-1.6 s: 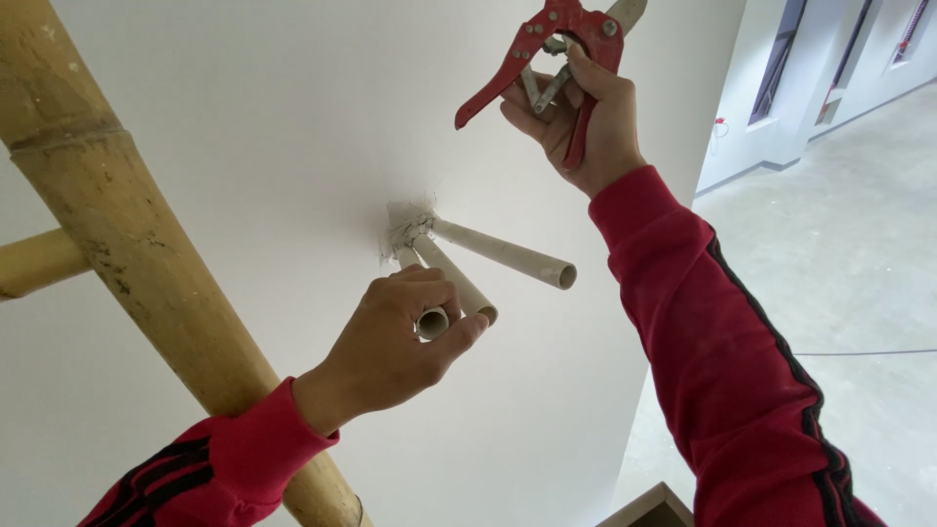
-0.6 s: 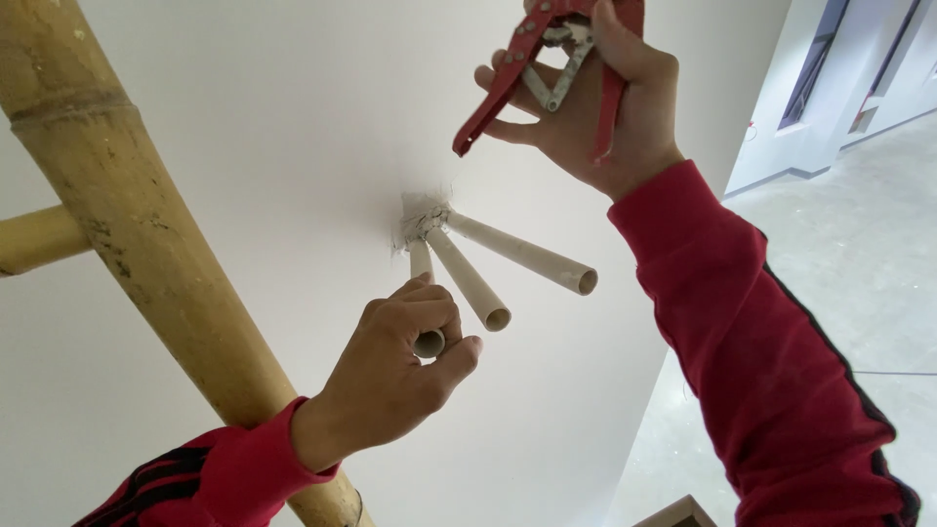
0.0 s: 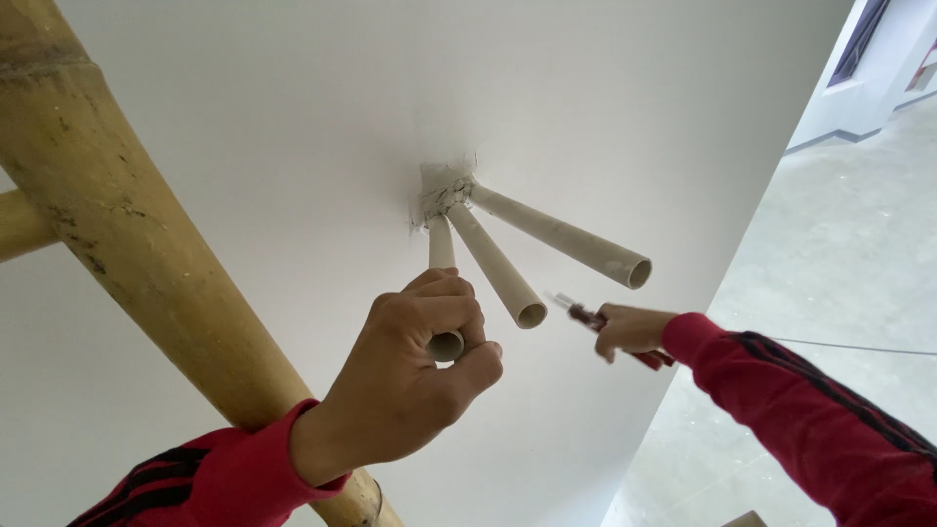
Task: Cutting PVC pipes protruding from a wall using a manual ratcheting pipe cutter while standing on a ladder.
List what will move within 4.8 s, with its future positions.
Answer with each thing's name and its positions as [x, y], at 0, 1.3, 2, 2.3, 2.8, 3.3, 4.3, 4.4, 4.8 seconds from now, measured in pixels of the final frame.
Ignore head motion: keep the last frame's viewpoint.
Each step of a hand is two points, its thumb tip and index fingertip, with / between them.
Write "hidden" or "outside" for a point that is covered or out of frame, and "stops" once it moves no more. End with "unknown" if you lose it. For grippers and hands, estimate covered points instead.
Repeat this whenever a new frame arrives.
red ratcheting pipe cutter: [593, 319] [531, 275] [515, 196] [515, 185] [516, 182] [508, 182] [533, 278] [521, 318] [468, 401]
left hand: [487, 350]/[450, 374] [507, 336]/[490, 334] [533, 358]/[544, 295] [531, 360]/[544, 297] [532, 354]/[546, 297] [527, 354]/[547, 297] [496, 392]/[513, 386] [497, 390]/[503, 392] [469, 378]/[461, 371]
right hand: [602, 348]/[598, 332] [543, 305]/[541, 267] [504, 196]/[536, 172] [532, 180]/[522, 142] [547, 188]/[559, 184] [533, 167]/[535, 149] [559, 324]/[568, 297] [537, 356]/[552, 324] [477, 404]/[490, 426]

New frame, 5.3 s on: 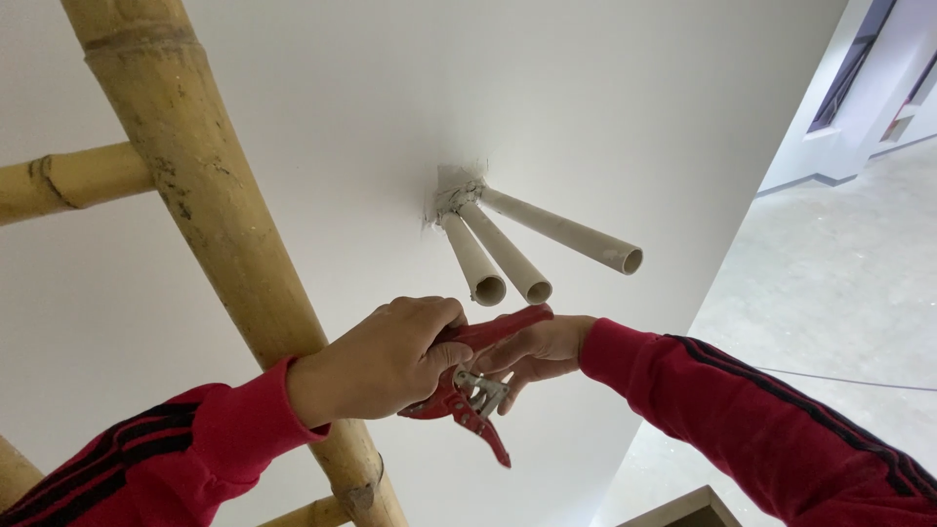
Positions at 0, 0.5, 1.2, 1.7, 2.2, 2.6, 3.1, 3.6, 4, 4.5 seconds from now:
red ratcheting pipe cutter: [451, 381] [464, 387] [474, 370] [476, 367] [467, 357] [472, 355] [470, 343] [467, 350] [457, 339] [464, 339]
left hand: [460, 340]/[459, 356] [464, 353]/[471, 359] [469, 370]/[460, 364] [457, 367]/[456, 361] [451, 363]/[444, 359] [451, 366]/[451, 364] [443, 359]/[464, 345] [440, 369]/[460, 346] [428, 356]/[449, 346] [439, 365]/[456, 348]
right hand: [480, 360]/[449, 360] [489, 387]/[458, 377] [479, 379]/[465, 382] [474, 391]/[470, 391] [479, 383]/[481, 380] [468, 392]/[475, 392] [456, 386]/[449, 370] [446, 382]/[438, 371] stops

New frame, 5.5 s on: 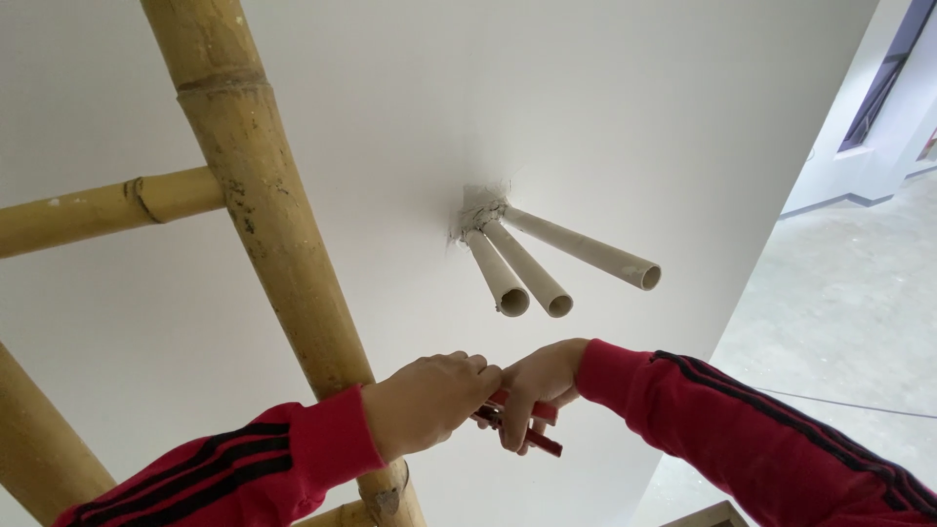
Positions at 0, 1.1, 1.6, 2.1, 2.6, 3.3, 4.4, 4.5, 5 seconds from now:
red ratcheting pipe cutter: [495, 407] [447, 368] [452, 407] [467, 165] [441, 184] [444, 193] [424, 159] [417, 152] [440, 143]
left hand: [452, 406]/[481, 392] [442, 342]/[443, 333] [193, 87]/[266, 79] [400, 201]/[437, 185] [430, 217]/[413, 239] [431, 218]/[453, 203] [407, 184]/[438, 154] [422, 198]/[449, 167] [406, 185]/[449, 170]
right hand: [511, 445]/[490, 429] [491, 407]/[480, 408] [472, 432]/[490, 445] [466, 192]/[447, 228] [451, 200]/[439, 207] [453, 225]/[459, 241] [466, 327]/[373, 244] [453, 320]/[408, 273] [471, 311]/[397, 277]

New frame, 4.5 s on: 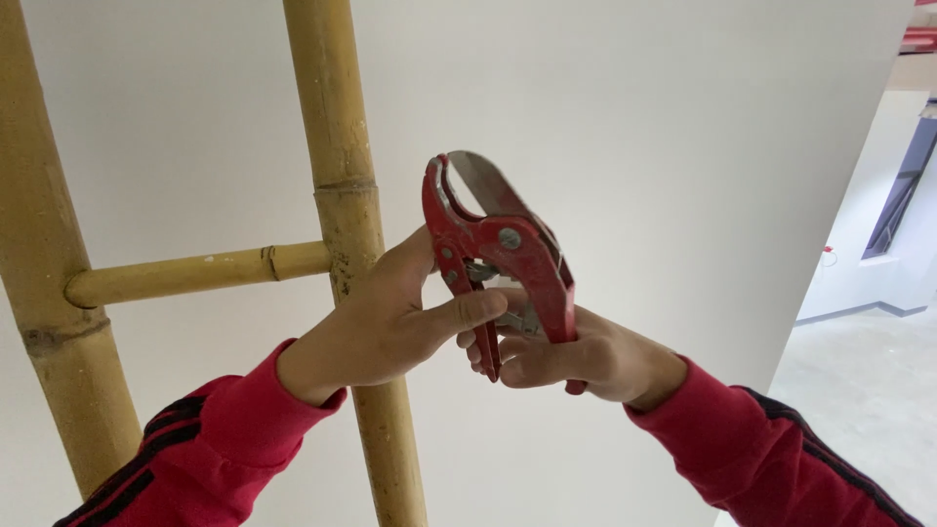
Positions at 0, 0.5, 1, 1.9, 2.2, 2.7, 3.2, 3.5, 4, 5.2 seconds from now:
red ratcheting pipe cutter: [495, 252] [511, 247] [521, 234] [671, 192] [691, 303] [632, 314] [625, 305] [627, 308] [716, 209] [674, 177]
left hand: [503, 286]/[517, 264] [490, 275]/[514, 265] [496, 278]/[505, 290] [544, 371]/[552, 315] [550, 387]/[564, 348] [545, 399]/[557, 356] [546, 397]/[560, 352] [546, 397]/[561, 353] [547, 399]/[561, 352] [548, 402]/[562, 360]
right hand: [509, 380]/[474, 339] [523, 374]/[464, 341] [521, 342]/[512, 336] [672, 253]/[622, 220] [699, 347]/[721, 281] [643, 316]/[646, 291] [635, 301]/[641, 278] [636, 309]/[644, 285] [692, 263]/[716, 229] [643, 231]/[639, 221]

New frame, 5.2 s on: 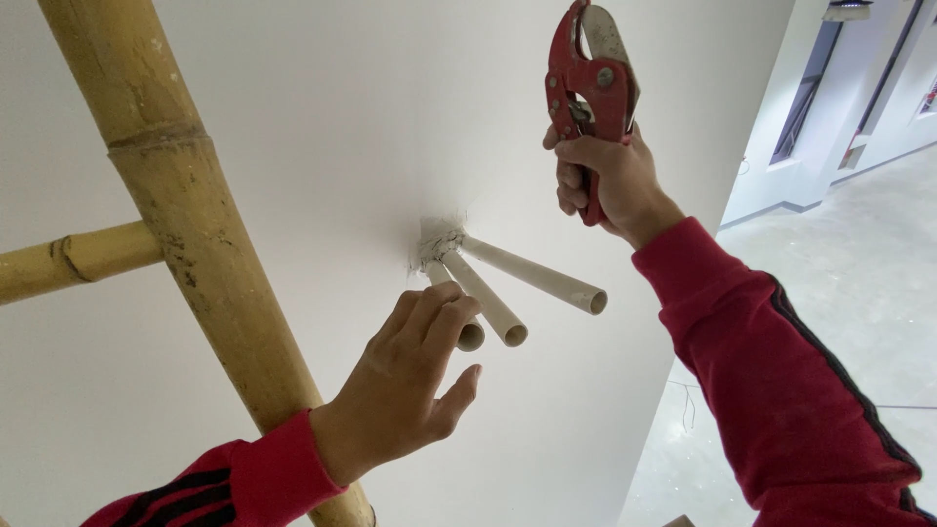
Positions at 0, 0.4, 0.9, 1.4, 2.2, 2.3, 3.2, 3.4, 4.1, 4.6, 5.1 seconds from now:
red ratcheting pipe cutter: [587, 91] [539, 97] [469, 143] [404, 190] [393, 194] [398, 196] [404, 196] [400, 184] [395, 182] [407, 212] [391, 205]
left hand: [471, 369]/[479, 322] [471, 369]/[476, 320] [443, 285]/[441, 231] [379, 225]/[379, 212] [368, 219]/[367, 190] [371, 221]/[374, 196] [382, 232]/[387, 193] [373, 222]/[379, 178] [368, 221]/[375, 181] [383, 239]/[390, 190] [360, 251]/[346, 247]
right hand: [559, 161]/[554, 149] [514, 164]/[492, 169] [482, 154]/[421, 225] [402, 224]/[402, 239] [406, 228]/[418, 243] [405, 229]/[412, 226] [404, 233]/[386, 170] [409, 213]/[406, 158] [410, 216]/[423, 171] [429, 164]/[424, 181] [455, 134]/[464, 153]

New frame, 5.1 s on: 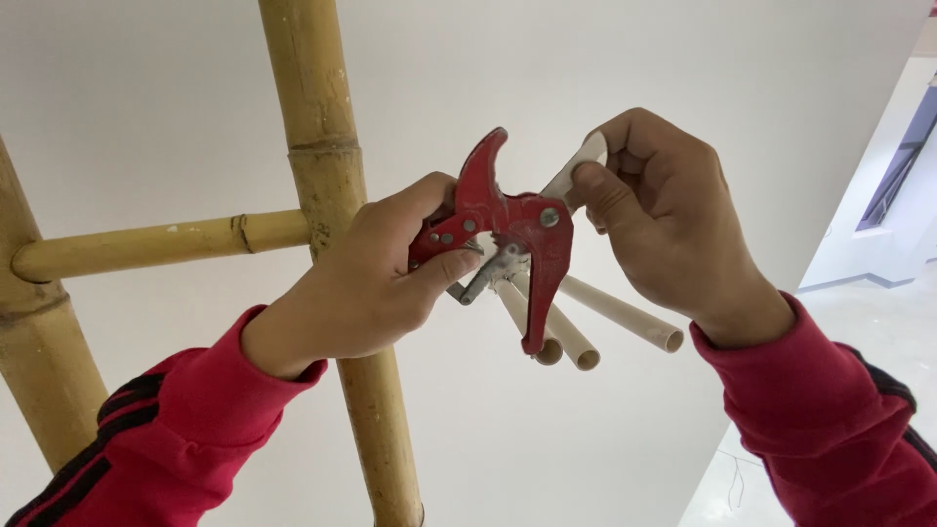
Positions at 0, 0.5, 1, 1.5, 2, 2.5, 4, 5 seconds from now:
red ratcheting pipe cutter: [508, 222] [502, 172] [541, 249] [587, 215] [561, 259] stops
left hand: [473, 258]/[462, 253] [480, 208]/[477, 185] [481, 240]/[522, 188] [524, 193]/[570, 149] [512, 252]/[536, 226] [504, 223]/[510, 221] [518, 256]/[536, 249] [506, 276]/[550, 253]
right hand: [576, 168]/[582, 185] [522, 234]/[507, 225] [577, 187]/[576, 193] [659, 173]/[617, 144] [615, 225]/[627, 201] [585, 204]/[570, 200] [575, 252]/[575, 223] [565, 247]/[595, 237]

